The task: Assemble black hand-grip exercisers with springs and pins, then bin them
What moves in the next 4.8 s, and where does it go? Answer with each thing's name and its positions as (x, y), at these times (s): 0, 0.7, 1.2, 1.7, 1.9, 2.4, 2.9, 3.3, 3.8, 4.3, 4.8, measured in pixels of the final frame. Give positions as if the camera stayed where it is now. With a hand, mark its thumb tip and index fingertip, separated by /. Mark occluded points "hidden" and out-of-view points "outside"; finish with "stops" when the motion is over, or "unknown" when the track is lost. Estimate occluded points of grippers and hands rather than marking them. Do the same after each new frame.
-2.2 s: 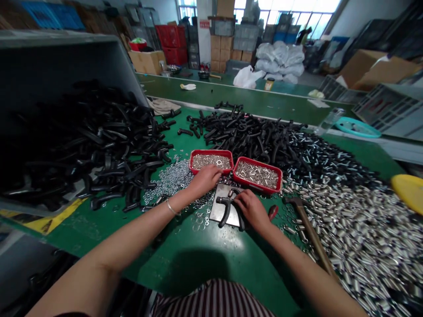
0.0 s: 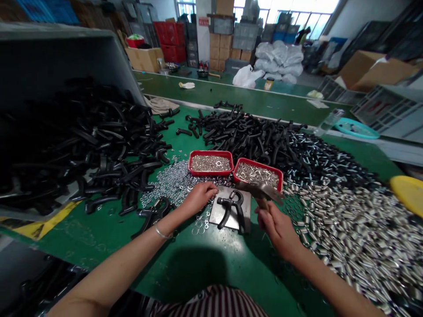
wooden-handled claw hammer: (275, 222) (282, 240) (279, 240) (277, 241) (278, 241) (281, 246) (287, 246) (292, 237) (291, 252) (285, 249) (284, 247)
black hand-grip exerciser: (233, 210) (234, 211) (232, 212) (233, 212) (233, 212) (234, 212) (231, 213) (230, 213) stops
left hand: (217, 191)/(218, 194) (235, 189)/(236, 190) (236, 190)/(237, 192) (239, 192)/(239, 194) (240, 193)/(240, 195) (242, 197)/(240, 198) (243, 200)/(240, 202) (241, 201)/(239, 201) (237, 198)/(236, 198) (204, 161)/(202, 163) (239, 193)/(238, 196)
right hand: (255, 211)/(255, 219) (272, 214)/(265, 220) (268, 215)/(261, 220) (265, 215)/(260, 222) (265, 215)/(260, 221) (267, 217)/(262, 223) (268, 217)/(267, 225) (268, 212)/(269, 219) (279, 223)/(272, 230) (272, 222)/(267, 228) (272, 221)/(267, 227)

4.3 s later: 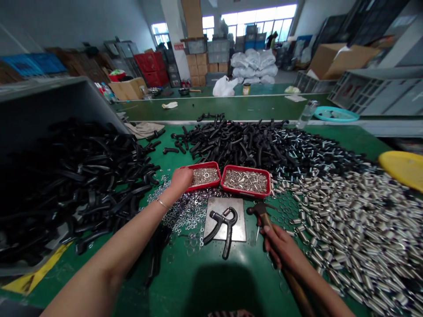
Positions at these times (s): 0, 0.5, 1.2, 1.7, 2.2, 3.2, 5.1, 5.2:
wooden-handled claw hammer: (278, 252) (278, 249) (284, 251) (283, 256) (275, 230) (254, 228) (289, 269) (289, 269)
black hand-grip exerciser: (222, 227) (223, 226) (224, 226) (226, 230) (222, 229) (224, 228) (149, 246) (149, 246)
left hand: (190, 174)/(190, 176) (228, 201)/(228, 203) (229, 204)/(228, 208) (233, 209)/(231, 209) (217, 231)/(214, 230) (216, 227)/(215, 226) (154, 198)/(153, 200) (155, 195)/(155, 195)
right hand: (264, 225)/(262, 231) (264, 224)/(261, 230) (263, 225)/(260, 228) (265, 225)/(261, 229) (257, 210)/(259, 221) (245, 214)/(252, 223) (291, 207)/(291, 210) (292, 205)/(290, 207)

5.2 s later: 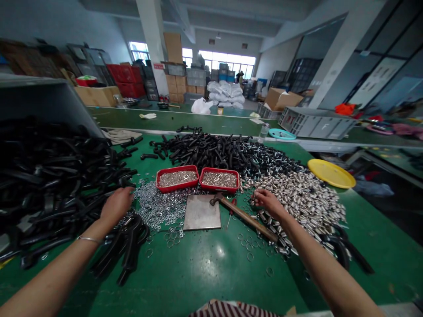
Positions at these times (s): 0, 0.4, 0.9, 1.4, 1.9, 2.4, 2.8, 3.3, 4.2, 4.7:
silver coil spring: hidden (249, 184) (209, 202) (213, 206) (212, 197) (212, 208) (215, 198) (220, 200) (217, 201) (195, 183)
black grip handle with spring socket: hidden hidden hidden hidden hidden hidden (132, 162) (205, 206) (212, 217) (197, 202)
left hand: (135, 194)/(135, 195) (203, 202)/(202, 202) (208, 201)/(207, 201) (211, 206)/(211, 207) (206, 205)/(207, 204) (132, 175)/(127, 177) (143, 167)/(135, 157) (210, 204)/(206, 200) (221, 214)/(217, 206) (201, 187)/(201, 190)
right hand: (254, 193)/(253, 195) (246, 183)/(252, 184) (211, 197)/(215, 201) (214, 198)/(215, 206) (211, 197)/(212, 196) (212, 209)/(211, 208) (214, 198)/(216, 198) (218, 200)/(220, 199) (219, 198)/(219, 200) (237, 194)/(236, 200)

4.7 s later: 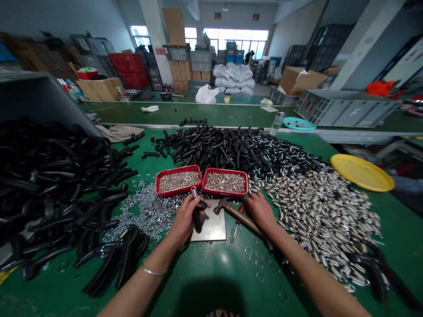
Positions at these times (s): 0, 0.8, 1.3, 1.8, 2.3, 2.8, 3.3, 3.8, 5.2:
silver coil spring: (194, 193) (185, 195) (197, 202) (200, 200) (197, 198) (198, 198) (196, 197) (193, 197) (200, 201)
black grip handle with spring socket: (197, 217) (198, 214) (206, 210) (210, 212) (206, 215) (207, 214) (205, 219) (203, 217) (209, 212)
adjusting screw with black knob: hidden (216, 214) (210, 207) (208, 206) (205, 206) (208, 207) hidden hidden hidden
left hand: (202, 198)/(203, 201) (191, 192)/(193, 197) (200, 201)/(204, 202) (202, 199)/(205, 198) (201, 198)/(202, 200) (204, 199)/(206, 198) (202, 196)/(201, 201) (198, 194)/(199, 200) (203, 202)/(204, 205)
right hand: (245, 202)/(244, 207) (219, 205)/(219, 207) (213, 201)/(210, 203) (209, 199)/(206, 204) (205, 208)/(203, 201) (204, 212)/(205, 207) (270, 181)/(268, 181) (262, 187)/(264, 185) (207, 208)/(207, 228)

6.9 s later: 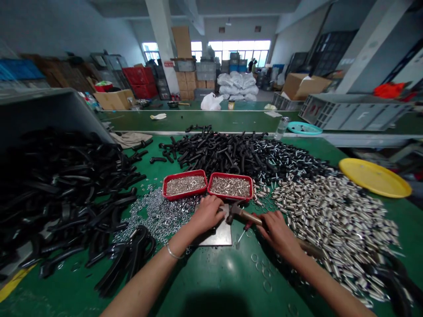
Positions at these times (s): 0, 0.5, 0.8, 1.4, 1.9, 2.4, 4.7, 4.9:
wooden-handled claw hammer: (272, 229) (285, 251) (273, 253) (257, 247) (255, 232) (247, 229) (257, 227) (257, 227)
black grip handle with spring socket: (211, 224) (206, 221) (206, 221) (211, 224) (209, 223) (207, 222) (218, 231) (217, 240)
left hand: (225, 211)/(223, 208) (219, 186)/(220, 187) (219, 183)/(221, 184) (213, 211)/(212, 214) (215, 234)/(211, 203) (213, 226)/(203, 208) unknown
right hand: (259, 225)/(256, 220) (280, 253)/(280, 254) (265, 251)/(268, 251) (245, 236)/(249, 242) (242, 231)/(245, 234) (233, 219)/(229, 216) (223, 207)/(223, 212) (219, 212)/(222, 218)

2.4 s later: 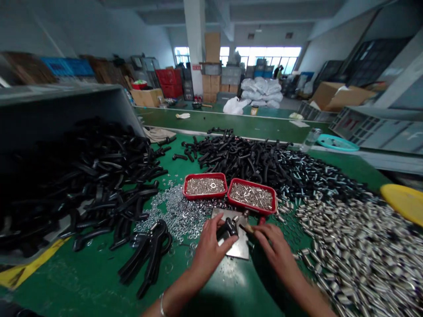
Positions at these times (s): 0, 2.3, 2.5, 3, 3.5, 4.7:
wooden-handled claw hammer: (272, 246) (283, 245) stops
silver coil spring: (235, 219) hidden hidden (234, 222) (236, 221) (225, 226)
black grip handle with spring socket: (226, 229) (236, 240) (236, 249) (236, 249) (238, 249) (221, 247)
black grip handle with curved hook: hidden hidden (216, 240) (218, 240) (225, 224) (215, 224)
right hand: (255, 231)/(250, 227) (244, 215)/(243, 221) (240, 220)/(243, 227) (240, 220)/(243, 227) (240, 222)/(241, 228) (245, 204)/(244, 204)

